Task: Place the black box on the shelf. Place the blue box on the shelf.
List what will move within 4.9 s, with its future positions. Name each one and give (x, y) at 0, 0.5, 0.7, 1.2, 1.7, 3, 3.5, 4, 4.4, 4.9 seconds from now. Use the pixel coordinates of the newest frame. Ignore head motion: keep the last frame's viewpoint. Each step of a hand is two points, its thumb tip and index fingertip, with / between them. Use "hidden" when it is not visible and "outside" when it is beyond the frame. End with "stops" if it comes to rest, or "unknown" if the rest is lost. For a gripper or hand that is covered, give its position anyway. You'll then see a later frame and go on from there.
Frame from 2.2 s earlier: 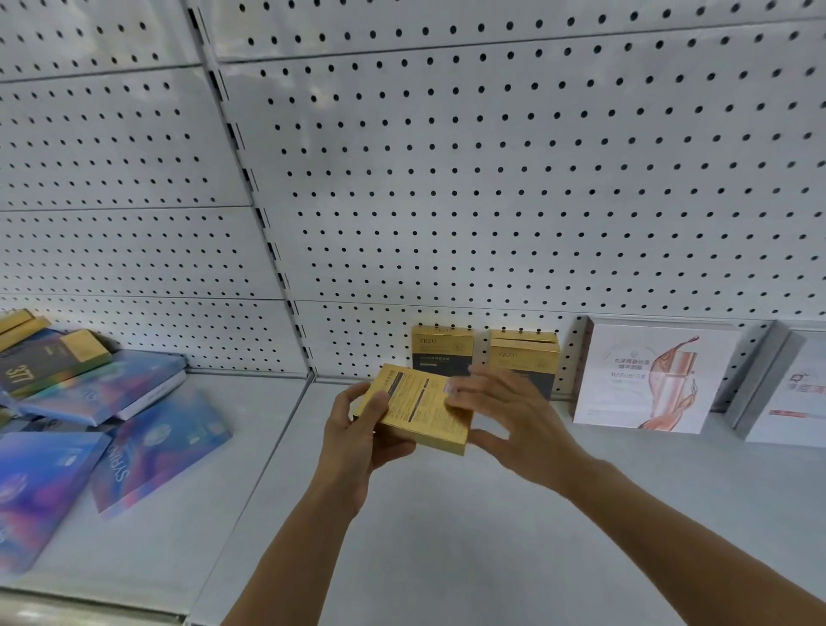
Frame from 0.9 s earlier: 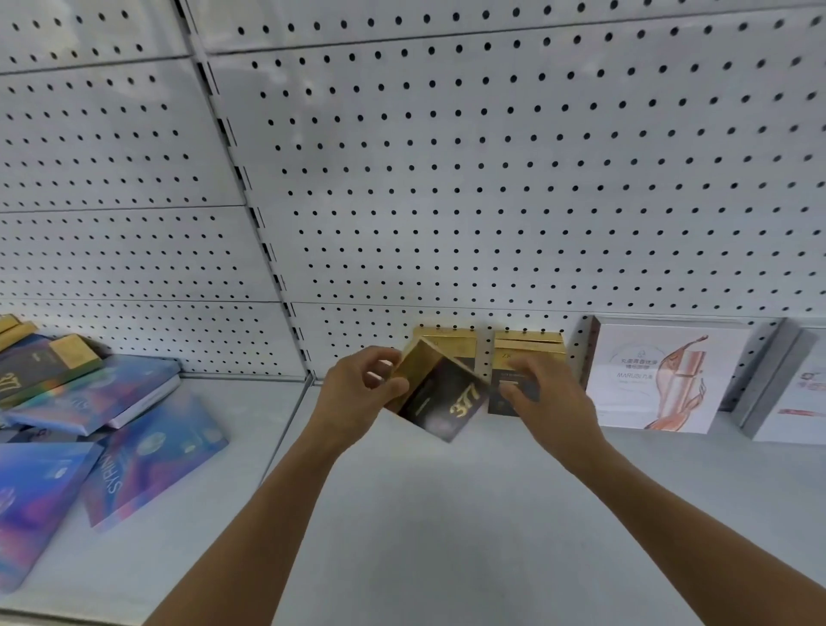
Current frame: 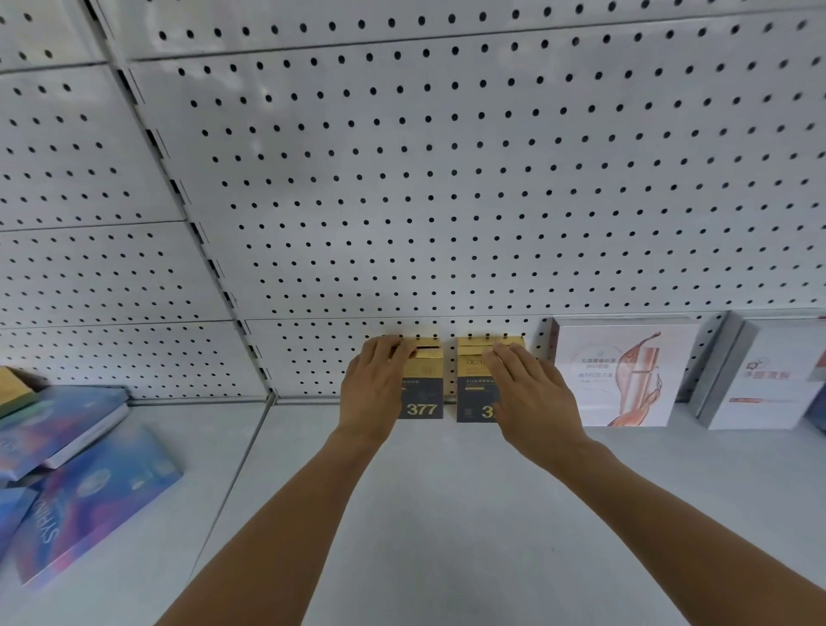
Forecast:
blue holographic SYRINX box: (10, 514) (10, 514) (10, 514) (10, 514) (10, 514) outside outside (246, 594) outside (756, 564)
blue holographic SYRINX box: (94, 497) (94, 497) (94, 497) (94, 497) (94, 497) (77, 516) outside outside outside outside
left hand: (396, 400)/(405, 354) (422, 399)/(401, 344) (392, 436)/(360, 385) outside outside outside outside outside outside outside
right hand: (499, 416)/(494, 361) (477, 419)/(476, 369) (432, 437)/(436, 394) (99, 563)/(107, 515) (72, 531)/(123, 486) (124, 501)/(132, 519) outside outside outside outside

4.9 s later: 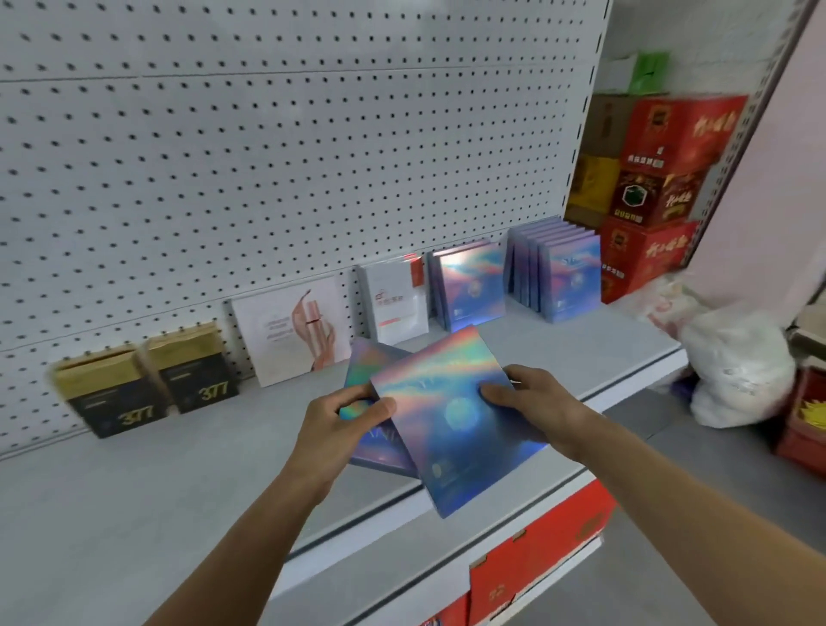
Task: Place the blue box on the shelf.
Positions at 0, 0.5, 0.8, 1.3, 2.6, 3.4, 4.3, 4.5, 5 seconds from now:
blue holographic SYRINX box: (374, 413) (451, 343) (453, 343) (459, 334) (512, 308) (489, 301) stops
blue holographic SYRINX box: (458, 417) (529, 318) (517, 310) (488, 299) (493, 253) (493, 253) (493, 253) (493, 253) hidden
left hand: (392, 405)/(389, 396) (446, 335)/(437, 323) (447, 337)/(440, 324) (455, 327)/(444, 317) (506, 301)/(478, 273) (481, 292)/(454, 262) (507, 309)/(463, 280) (480, 353)/(420, 337) outside
right hand: (480, 388)/(479, 389) (550, 309)/(552, 307) (538, 305)/(540, 301) (507, 293)/(522, 290) (530, 309)/(532, 307) (512, 292)/(513, 279) (517, 323)/(505, 282) (488, 357)/(474, 315) (199, 610)/(171, 547)

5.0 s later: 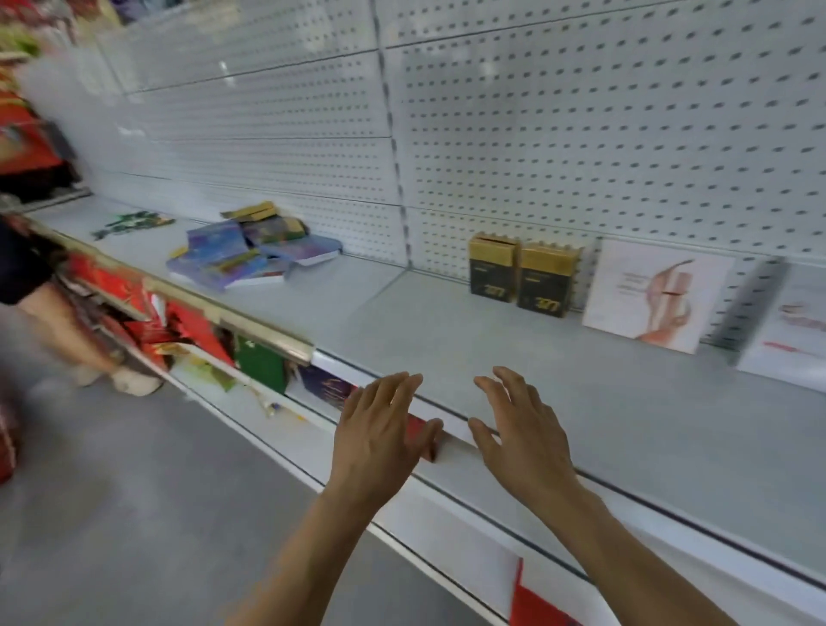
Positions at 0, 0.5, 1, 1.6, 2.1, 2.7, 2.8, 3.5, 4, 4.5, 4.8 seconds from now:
blue holographic SYRINX box: (217, 240) (217, 240) (217, 240) (215, 240) (217, 235) (259, 246) (280, 257) (404, 313) (557, 329) (694, 354) (786, 389)
blue holographic SYRINX box: (307, 247) (307, 247) (307, 247) (305, 250) (305, 251) (330, 272) (347, 291) (466, 397) (653, 407) outside outside
left hand: (443, 417)/(421, 373) (306, 322)/(299, 293) (250, 265)/(242, 248) (208, 241)/(196, 249) (206, 235)/(206, 236) (249, 239)/(250, 237) (265, 248)/(268, 246) (391, 295)/(396, 295) (540, 311)/(543, 308) (680, 336)/(677, 333) (751, 371)/(745, 365)
right hand: (468, 412)/(475, 368) (327, 313)/(331, 295) (288, 266)/(292, 260) (299, 251)/(313, 257) (304, 250)/(309, 255) (344, 256)/(348, 262) (361, 262)/(365, 271) (507, 330)/(509, 374) (715, 329)/(730, 371) outside outside

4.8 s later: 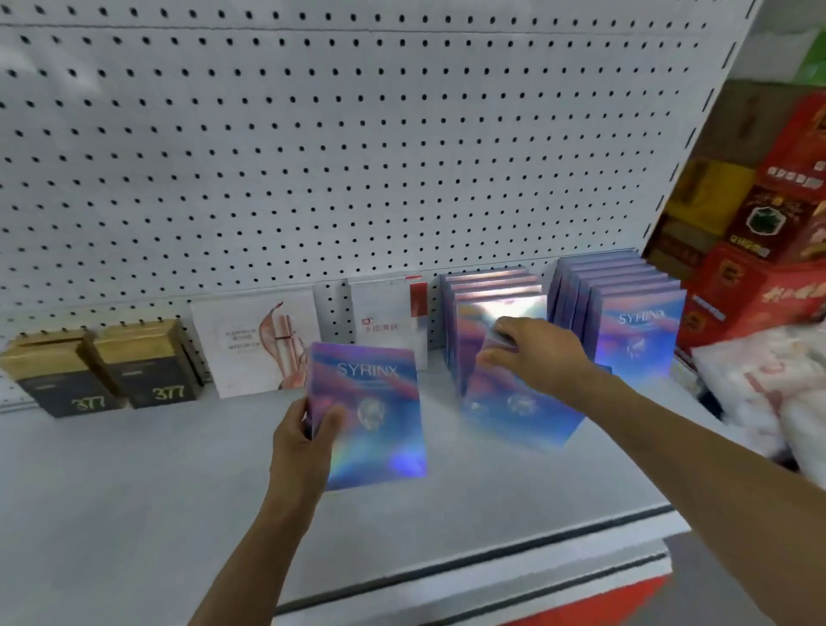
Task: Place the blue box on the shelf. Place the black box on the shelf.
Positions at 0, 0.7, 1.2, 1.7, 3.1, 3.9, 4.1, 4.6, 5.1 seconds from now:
blue holographic SYRINX box: (368, 413) (429, 404) (479, 389) (683, 388) (691, 347) hidden hidden hidden hidden
blue holographic SYRINX box: (529, 398) (511, 360) (510, 354) stops
left hand: (340, 409)/(337, 403) (385, 404)/(380, 400) (431, 399)/(427, 382) (625, 393)/(616, 370) (599, 431)/(545, 396) outside outside outside outside
right hand: (480, 352)/(517, 351) (500, 348)/(477, 313) (497, 351)/(491, 345) (677, 374)/(668, 354) (605, 430)/(599, 387) outside outside outside outside

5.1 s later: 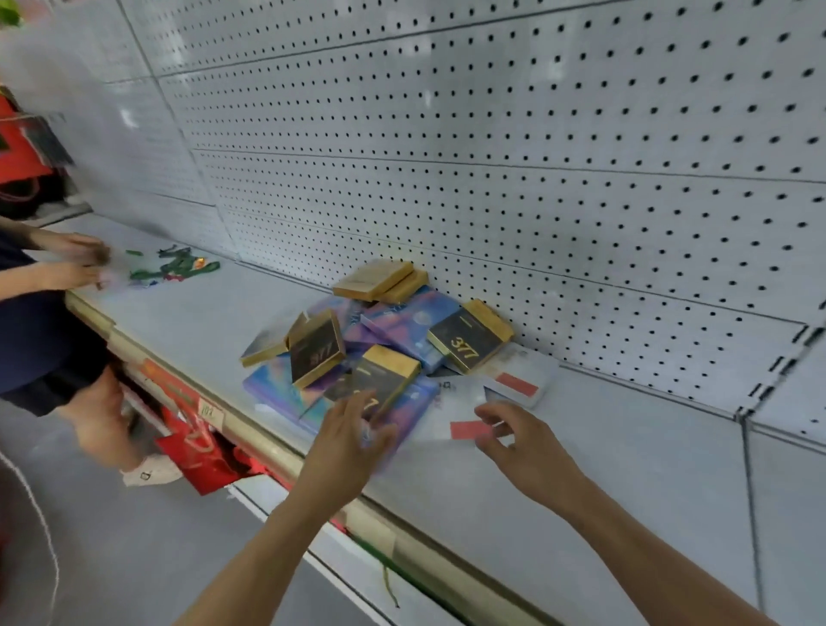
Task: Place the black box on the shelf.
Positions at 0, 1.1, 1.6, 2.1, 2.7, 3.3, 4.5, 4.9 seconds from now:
black and gold 377 box: (316, 348) (342, 335) (494, 403) outside outside outside outside outside
black and gold 377 box: (470, 336) (474, 338) (558, 414) outside outside outside outside outside
left hand: (390, 417)/(370, 387) (333, 332)/(337, 312) (543, 416)/(546, 406) outside outside outside outside outside
right hand: (473, 427)/(471, 403) (478, 348)/(485, 329) (613, 486)/(611, 421) outside outside outside outside outside

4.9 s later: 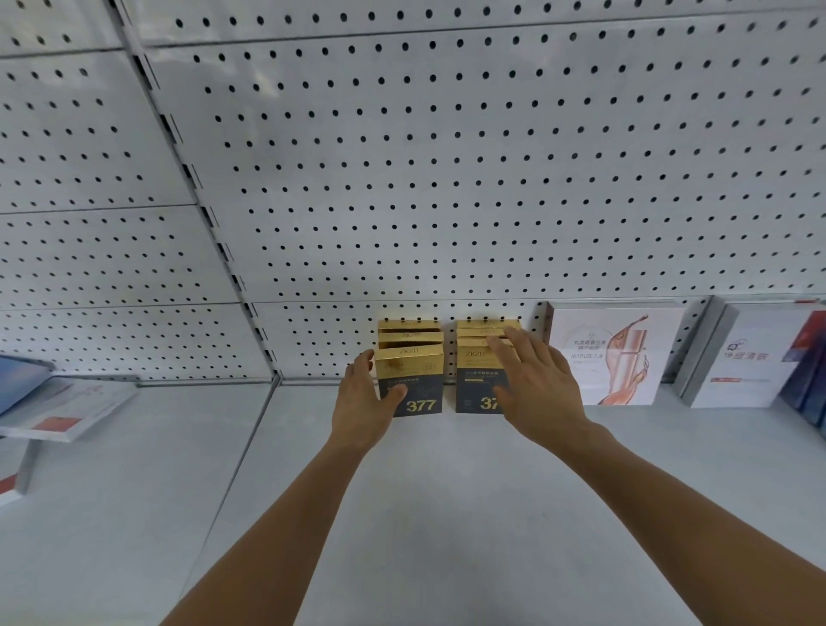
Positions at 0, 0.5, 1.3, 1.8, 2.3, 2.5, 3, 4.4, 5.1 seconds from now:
black and gold 377 box: outside outside outside outside outside outside outside (209, 585) (353, 438)
black and gold 377 box: outside outside outside outside outside outside outside (396, 621) (501, 435)
left hand: (404, 384)/(374, 354) (413, 449)/(364, 397) outside outside outside outside outside (136, 620)/(190, 597) (321, 423)/(348, 425)
right hand: (492, 383)/(492, 333) (465, 459)/(468, 407) outside outside outside outside outside outside/(427, 623) (512, 427)/(527, 415)

